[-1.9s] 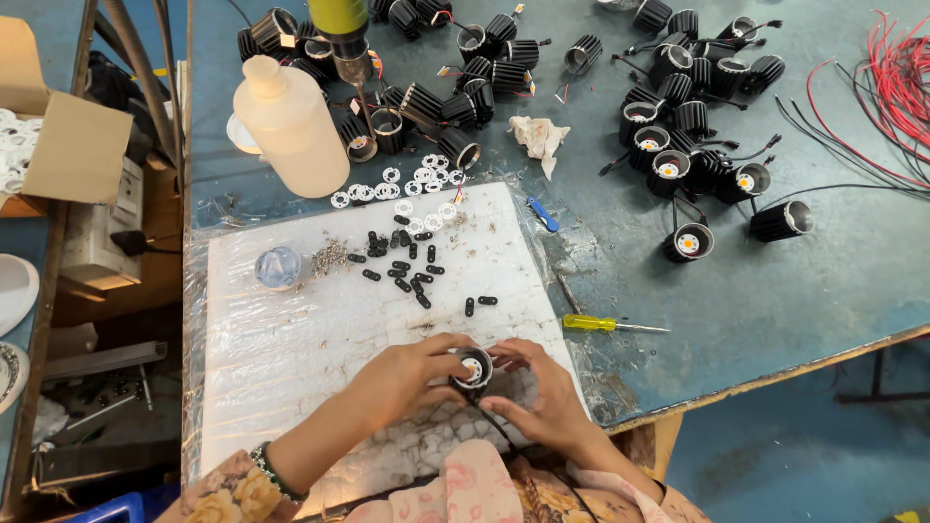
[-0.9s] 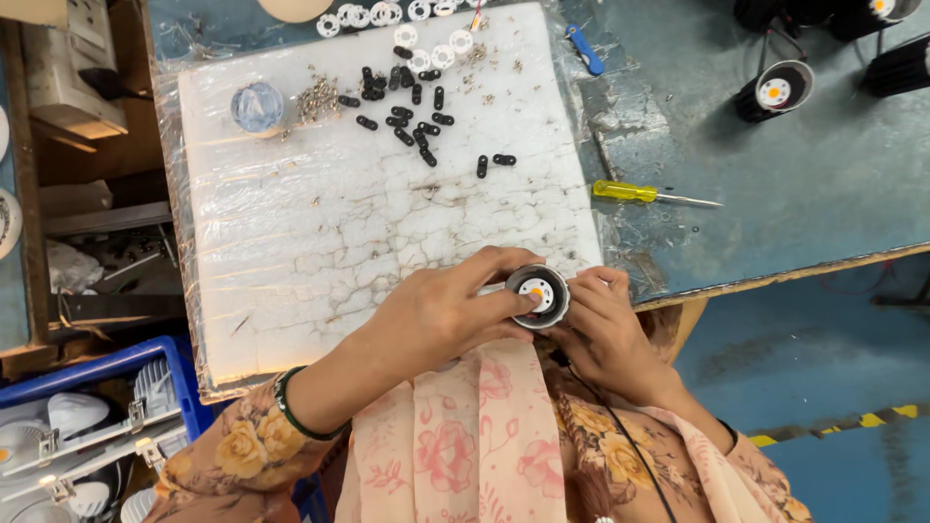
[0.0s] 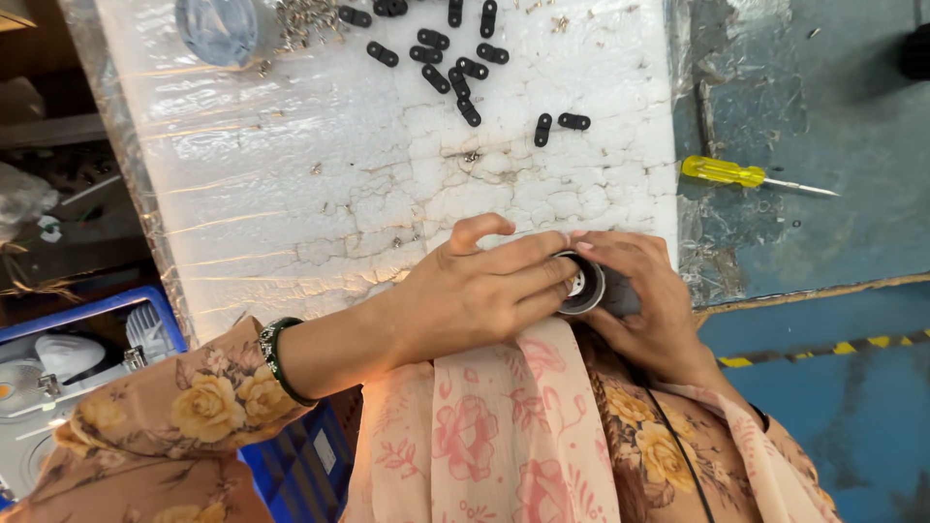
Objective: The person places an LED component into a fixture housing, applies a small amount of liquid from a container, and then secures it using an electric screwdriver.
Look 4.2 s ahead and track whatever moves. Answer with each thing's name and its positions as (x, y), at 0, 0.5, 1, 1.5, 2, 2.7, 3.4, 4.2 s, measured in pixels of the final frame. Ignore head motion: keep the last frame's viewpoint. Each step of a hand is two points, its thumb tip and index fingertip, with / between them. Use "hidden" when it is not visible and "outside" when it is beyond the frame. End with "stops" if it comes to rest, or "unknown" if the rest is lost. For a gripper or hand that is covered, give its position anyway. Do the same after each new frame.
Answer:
left hand: (538, 295)/(553, 291) (543, 296)/(556, 294) (539, 297)/(552, 296) (534, 302)/(552, 294) (538, 287)/(553, 288) (532, 298)/(562, 286) (532, 301)/(556, 290) (532, 318)/(557, 297)

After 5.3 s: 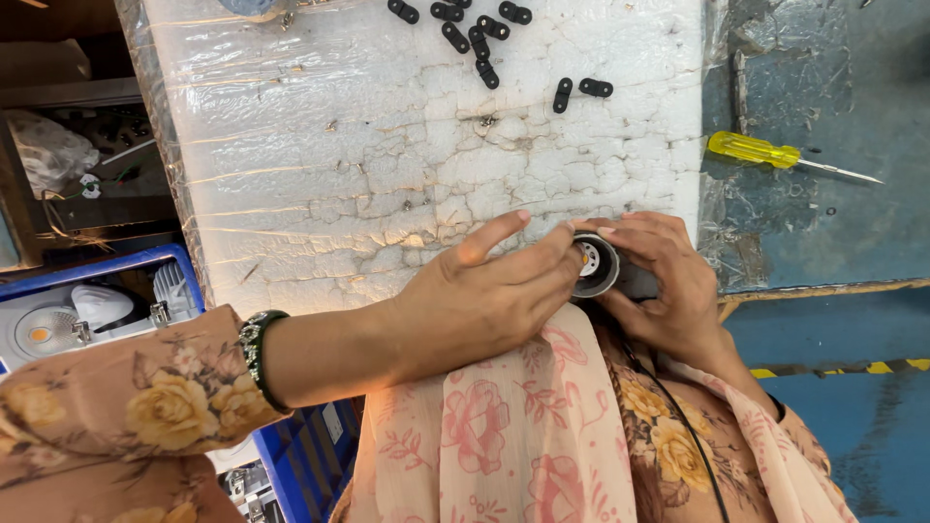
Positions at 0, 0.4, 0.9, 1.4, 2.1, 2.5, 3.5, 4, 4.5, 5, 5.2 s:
left hand: (537, 291)/(562, 265) (546, 292)/(569, 277) (536, 294)/(562, 272) (534, 292)/(565, 278) (527, 277)/(557, 267) (517, 274)/(547, 259) (531, 279)/(563, 275) (554, 303)/(572, 260) (540, 296)/(570, 274) (548, 286)/(573, 267) (546, 273)/(565, 256)
right hand: (590, 281)/(615, 232) (588, 280)/(616, 232) (588, 280)/(616, 231) (587, 279)/(612, 235) (591, 288)/(591, 254) (590, 290)/(591, 257) (581, 282)/(618, 258) (585, 284)/(623, 262) (583, 287)/(624, 264) (586, 282)/(628, 259) (585, 274)/(627, 251)

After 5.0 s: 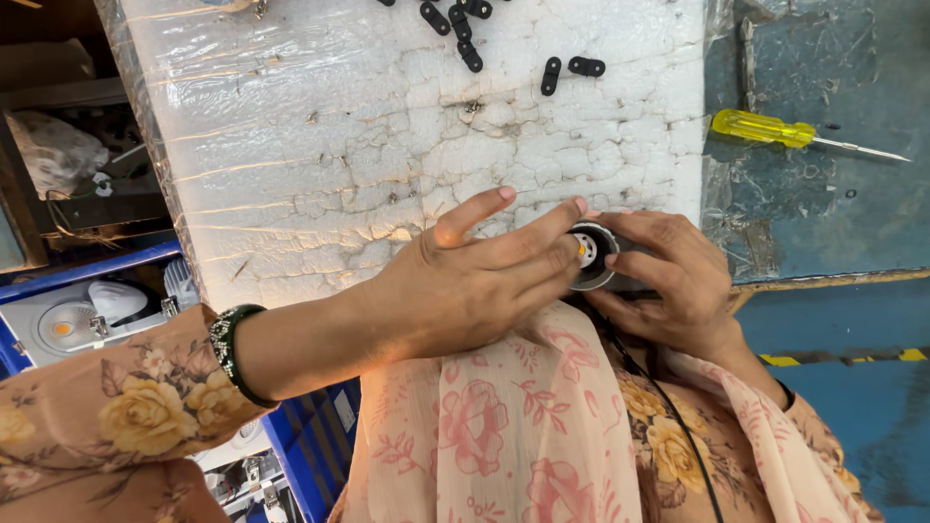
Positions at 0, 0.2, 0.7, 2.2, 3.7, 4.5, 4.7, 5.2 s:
black cylindrical LED fixture housing with cable: (590, 256) (591, 247) (568, 279) (590, 251) (592, 248) (557, 276) (546, 264) (542, 274)
left hand: (537, 283)/(563, 264) (536, 270)/(555, 252) (530, 318)/(554, 277) (532, 288)/(570, 262) (530, 266)/(570, 260) (503, 293)/(547, 285) (495, 290)/(534, 279) (487, 282)/(499, 284)
right hand: (580, 277)/(620, 255) (579, 270)/(619, 246) (568, 308)/(593, 279) (584, 275)/(630, 251) (576, 274)/(635, 239) (550, 310)/(579, 239) (552, 301)/(561, 221) (559, 288)/(545, 233)

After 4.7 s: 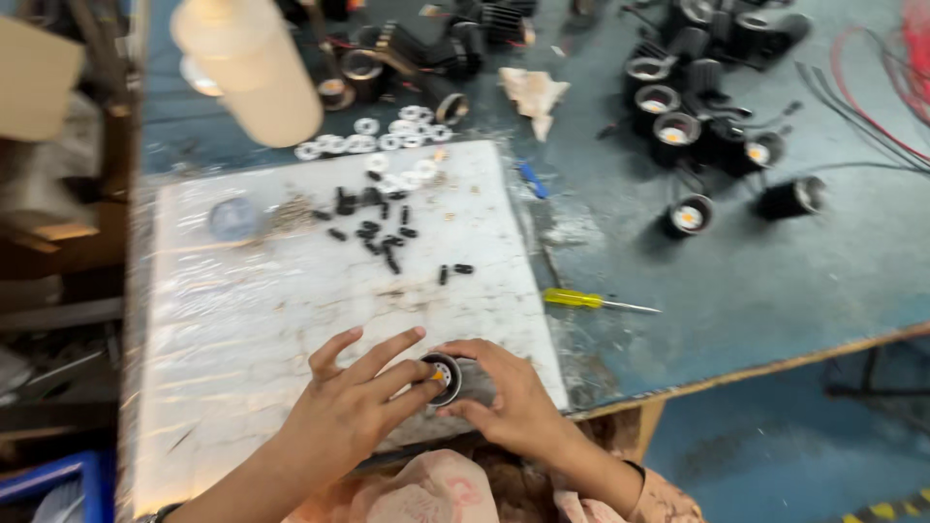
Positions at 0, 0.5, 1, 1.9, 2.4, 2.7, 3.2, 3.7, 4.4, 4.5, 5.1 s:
left hand: (406, 403)/(433, 390) (400, 399)/(409, 400) (400, 386)/(413, 381) (397, 398)/(410, 393) (412, 410)/(404, 406) (407, 400)/(407, 397) (416, 382)/(416, 384) (414, 384)/(421, 386) (417, 392)/(420, 391) (414, 387)/(419, 377) (407, 405)/(419, 389)
right hand: (450, 412)/(447, 348) (460, 413)/(440, 362) (442, 412)/(449, 355) (429, 421)/(441, 381) (454, 408)/(455, 392) (426, 422)/(443, 386) (447, 410)/(479, 345) (446, 412)/(475, 346) (448, 414)/(477, 351) (447, 414)/(476, 350) (444, 420)/(462, 352)

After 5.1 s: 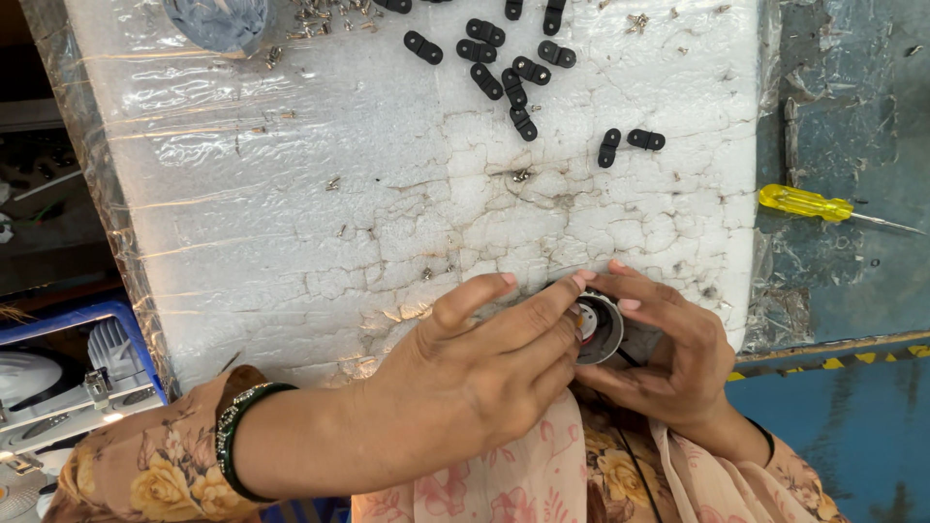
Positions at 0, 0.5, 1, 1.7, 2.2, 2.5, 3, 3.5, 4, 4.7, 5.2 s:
black cylindrical LED fixture housing with cable: (594, 325) (591, 323) (585, 322) (589, 318) (590, 322) (593, 318) (588, 316) (589, 322) (575, 330) (579, 332) (584, 324)
left hand: (538, 369)/(555, 342) (535, 360)/(546, 344) (541, 351)/(554, 332) (538, 353)/(547, 330) (539, 357)/(538, 334) (539, 352)/(543, 335) (541, 359)/(545, 331) (550, 372)/(547, 346) stops
right hand: (566, 360)/(630, 295) (565, 359)/(629, 294) (559, 356)/(621, 294) (559, 348)/(623, 287) (560, 354)/(624, 291) (566, 352)/(626, 290) (562, 349)/(623, 287) (579, 378)/(634, 268) (746, 18)/outside (743, 22)/(740, 0) outside

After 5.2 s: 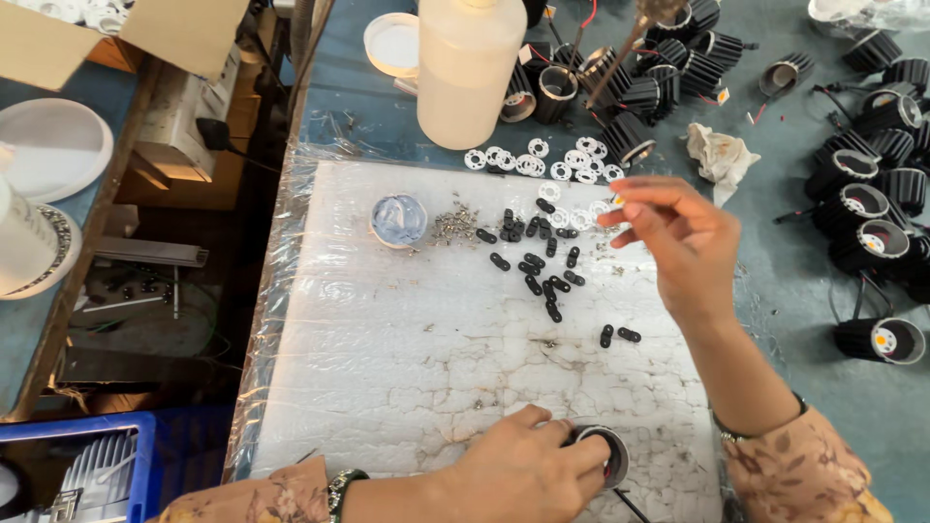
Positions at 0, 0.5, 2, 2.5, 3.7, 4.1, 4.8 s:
black cylindrical LED fixture housing with cable: (600, 456) (600, 458) (600, 448) (599, 448) (600, 467) (590, 466) (589, 436)
green and black electric screwdriver: (650, 17) outside (678, 0) (725, 10) outside (903, 314) (767, 461)
left hand: (577, 496)/(576, 479) (577, 496)/(562, 489) (577, 491)/(561, 479) (580, 488)/(563, 481) (581, 496)/(574, 492) (565, 497)/(573, 493) (565, 468)/(571, 459)
right hand: (634, 206)/(625, 196) (612, 104)/(616, 74) (590, 145)/(592, 124) (622, 162)/(626, 141) outside outside outside

